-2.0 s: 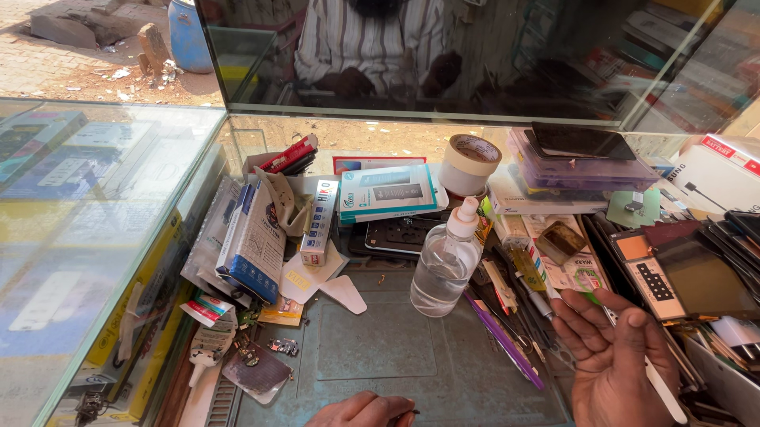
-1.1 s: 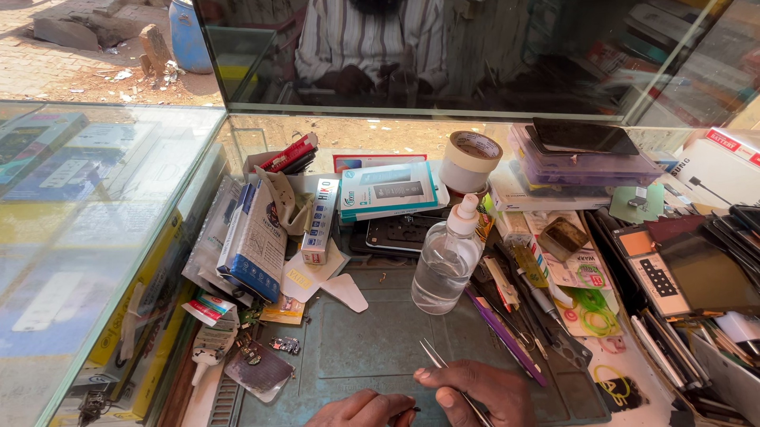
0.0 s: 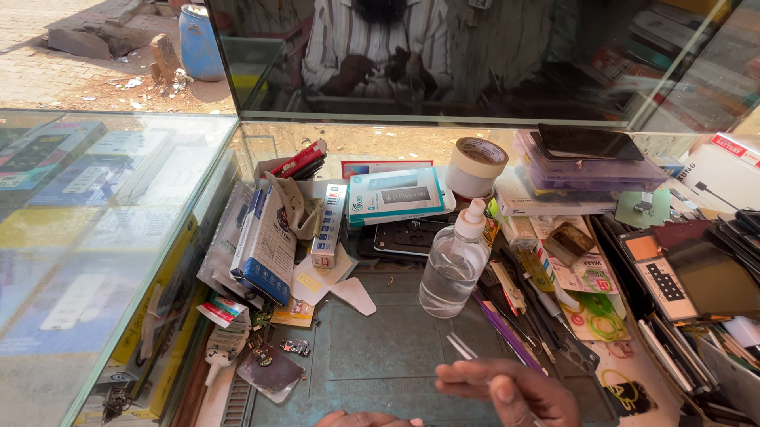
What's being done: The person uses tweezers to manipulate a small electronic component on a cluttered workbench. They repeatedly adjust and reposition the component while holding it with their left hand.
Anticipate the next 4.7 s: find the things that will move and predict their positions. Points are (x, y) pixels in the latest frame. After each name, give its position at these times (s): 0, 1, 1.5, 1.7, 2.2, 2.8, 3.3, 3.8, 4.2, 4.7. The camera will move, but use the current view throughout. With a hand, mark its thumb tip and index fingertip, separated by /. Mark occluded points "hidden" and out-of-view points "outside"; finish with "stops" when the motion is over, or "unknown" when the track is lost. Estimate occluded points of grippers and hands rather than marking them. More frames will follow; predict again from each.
silver metal tweezers: (490, 377) hidden hidden hidden (445, 386) (501, 396) (501, 405) (491, 412) stops
small dark circuit board: hidden hidden hidden hidden (404, 396) (414, 381) (420, 387) stops
left hand: (406, 425)/(411, 410) (410, 407)/(405, 399) (395, 404)/(391, 417) (394, 406)/(391, 420) (392, 401)/(387, 393) (404, 396)/(406, 375) (404, 405)/(405, 383) (403, 408)/(404, 389) stops
right hand: (503, 378)/(469, 369) outside/(409, 386) outside/(395, 387) outside/(396, 387) (428, 399)/(442, 359) (474, 384)/(464, 360) (465, 394)/(453, 376) (452, 398)/(446, 394) (451, 399)/(445, 392) (455, 394)/(449, 389)

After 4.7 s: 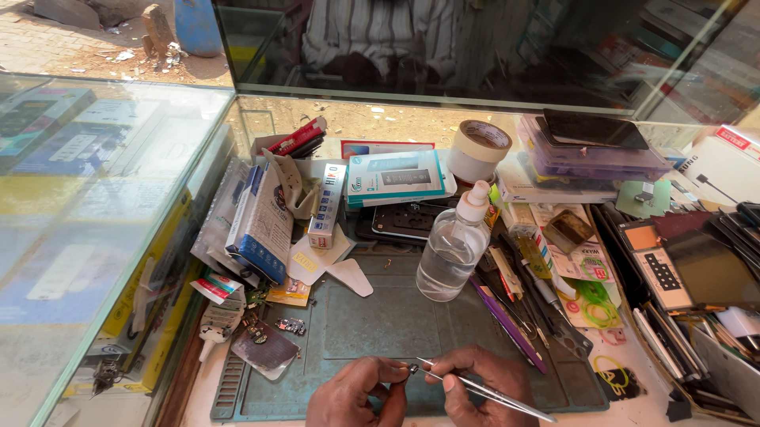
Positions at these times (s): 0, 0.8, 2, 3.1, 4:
silver metal tweezers: (486, 391) (484, 390) (494, 391) (464, 373) (451, 378)
left hand: (397, 386)/(395, 374) (397, 388)/(398, 369) (396, 382)/(398, 361) (412, 386)/(412, 355) (403, 392)/(402, 358)
right hand: (447, 377)/(442, 371) (451, 385)/(443, 381) (461, 377)/(450, 376) (436, 385)/(438, 364) (424, 385)/(426, 364)

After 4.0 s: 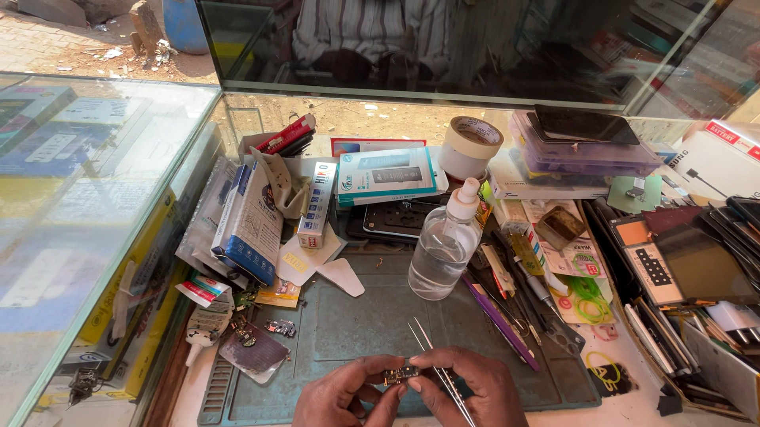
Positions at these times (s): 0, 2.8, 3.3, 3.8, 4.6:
silver metal tweezers: (444, 376) (651, 315) (566, 321) (567, 328) (534, 337)
small dark circuit board: (401, 374) hidden hidden hidden (413, 388)
right hand: (417, 384)/(420, 363) (619, 320)/(625, 289) (544, 331)/(543, 313) (545, 344)/(542, 322) (505, 354)/(506, 329)

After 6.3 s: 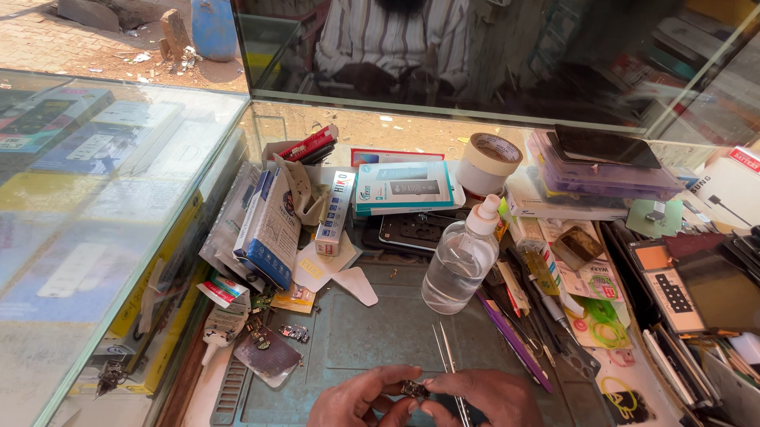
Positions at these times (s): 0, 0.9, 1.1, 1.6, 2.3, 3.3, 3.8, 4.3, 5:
silver metal tweezers: (455, 380) (446, 387) (446, 378) (471, 388) (493, 402) (490, 409) (493, 413) (490, 417) (487, 408)
left hand: (410, 406)/(411, 366) (401, 413)/(413, 368) (405, 398)/(417, 359) (382, 401)/(398, 330) (405, 408)/(411, 383) (404, 398)/(409, 379) (404, 403)/(411, 382) (405, 401)/(411, 382) (409, 393)/(410, 377)
right hand: (428, 408)/(435, 384) (421, 422)/(432, 393) (426, 416)/(430, 385) (457, 391)/(451, 365) (466, 391)/(465, 372) (451, 396)/(454, 391) (456, 399)/(457, 393) (453, 402)/(454, 395) (443, 402)/(447, 388)

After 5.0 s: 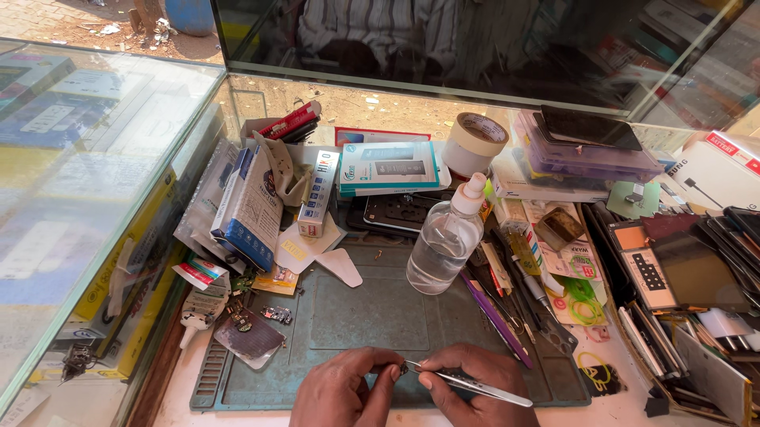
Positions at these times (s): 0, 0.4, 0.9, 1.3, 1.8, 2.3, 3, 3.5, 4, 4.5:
silver metal tweezers: (469, 384) (470, 383) (465, 384) (465, 383) (468, 380) (466, 383) (462, 385) (444, 382) (426, 390) (433, 390)
small dark circuit board: (400, 369) (395, 369) (393, 370) (394, 367) (392, 364) (388, 365) (389, 366) (392, 367) (381, 364) (380, 361)
left hand: (393, 372)/(395, 357) (394, 386)/(397, 350) (389, 385)/(394, 354) (397, 389)/(394, 349) (395, 384)/(395, 342) (391, 380)/(393, 348) (394, 378)/(395, 352) (402, 383)/(396, 355) (389, 371)/(384, 345) (389, 366)/(385, 343)
right hand: (427, 380)/(431, 366) (426, 378)/(429, 362) (421, 383)/(424, 365) (421, 382)/(425, 362) (425, 378)/(427, 359) (423, 383)/(427, 364) (420, 385)/(427, 365) (418, 386)/(427, 365) (415, 393)/(417, 376) (418, 388)/(426, 378)

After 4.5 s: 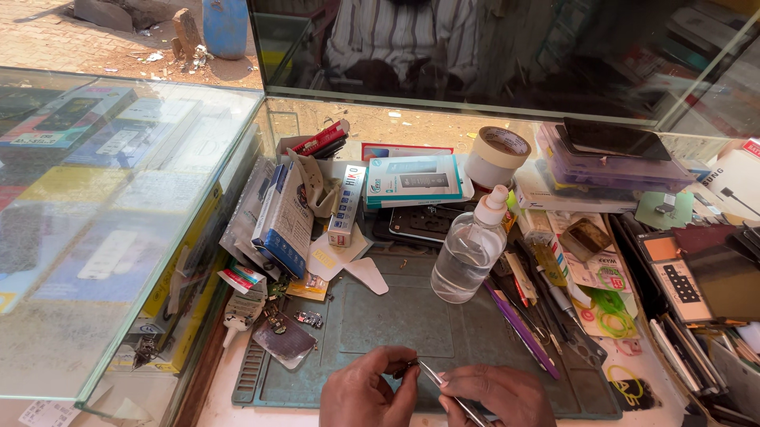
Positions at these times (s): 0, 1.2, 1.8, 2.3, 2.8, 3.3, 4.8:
silver metal tweezers: (458, 400) (463, 404) (462, 391) (467, 395) (472, 397) stops
small dark circuit board: (405, 369) (414, 381) (419, 374) (415, 368) (420, 367) (422, 369) (424, 362)
left hand: (414, 374)/(410, 352) (420, 389)/(415, 366) (431, 392)/(419, 367) (422, 393)/(417, 350) (408, 377)/(419, 357) (414, 383)/(412, 369) (413, 378)/(412, 369)
right hand: (443, 397)/(451, 388) (440, 399)/(449, 387) (442, 392)/(448, 379) (443, 403)/(451, 379) (448, 406)/(454, 384) (456, 405)/(456, 382) (449, 402)/(451, 379)

